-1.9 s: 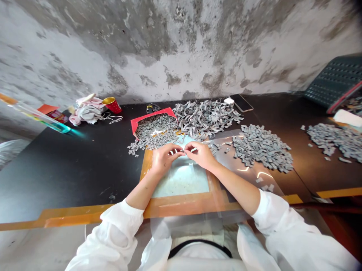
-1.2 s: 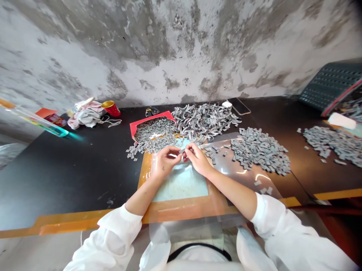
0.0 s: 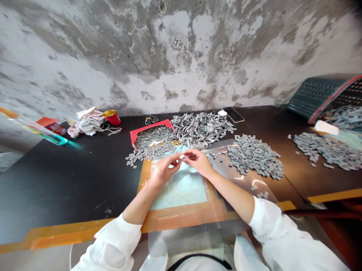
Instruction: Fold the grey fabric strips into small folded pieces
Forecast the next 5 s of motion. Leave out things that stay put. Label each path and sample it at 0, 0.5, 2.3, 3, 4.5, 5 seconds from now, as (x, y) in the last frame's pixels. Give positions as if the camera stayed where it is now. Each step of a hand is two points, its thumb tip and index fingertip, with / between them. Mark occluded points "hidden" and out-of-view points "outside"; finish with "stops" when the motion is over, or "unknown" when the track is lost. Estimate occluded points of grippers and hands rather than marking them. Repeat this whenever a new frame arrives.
small grey fabric strip: (182, 157) (180, 161) (187, 166) stops
left hand: (179, 163)/(181, 155) (179, 162)/(182, 160) (185, 166)/(188, 167) stops
right hand: (182, 161)/(182, 155) (181, 163)/(181, 161) (236, 111)/(237, 112) unknown

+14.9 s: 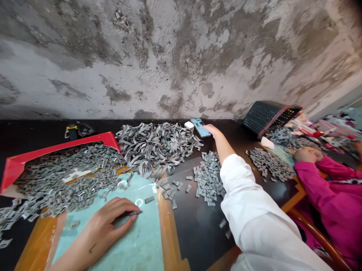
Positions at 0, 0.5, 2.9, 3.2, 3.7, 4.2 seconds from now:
small grey fabric strip: (136, 213) (136, 212) (136, 213) (136, 213) (136, 212) (122, 208)
smartphone: hidden (200, 127) (201, 128) (201, 128) (201, 127) (198, 135)
left hand: (137, 216)/(139, 211) (137, 216)/(139, 211) (136, 216)/(139, 212) (137, 216)/(139, 211) (135, 217)/(138, 211) (122, 217)/(127, 206)

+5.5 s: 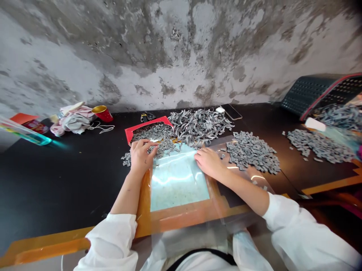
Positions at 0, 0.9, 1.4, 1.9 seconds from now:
left hand: (157, 147)/(158, 145) (162, 149)/(164, 146) stops
right hand: (198, 161)/(197, 162) (183, 160)/(180, 156) (187, 157)/(184, 157) (202, 161)/(197, 152)

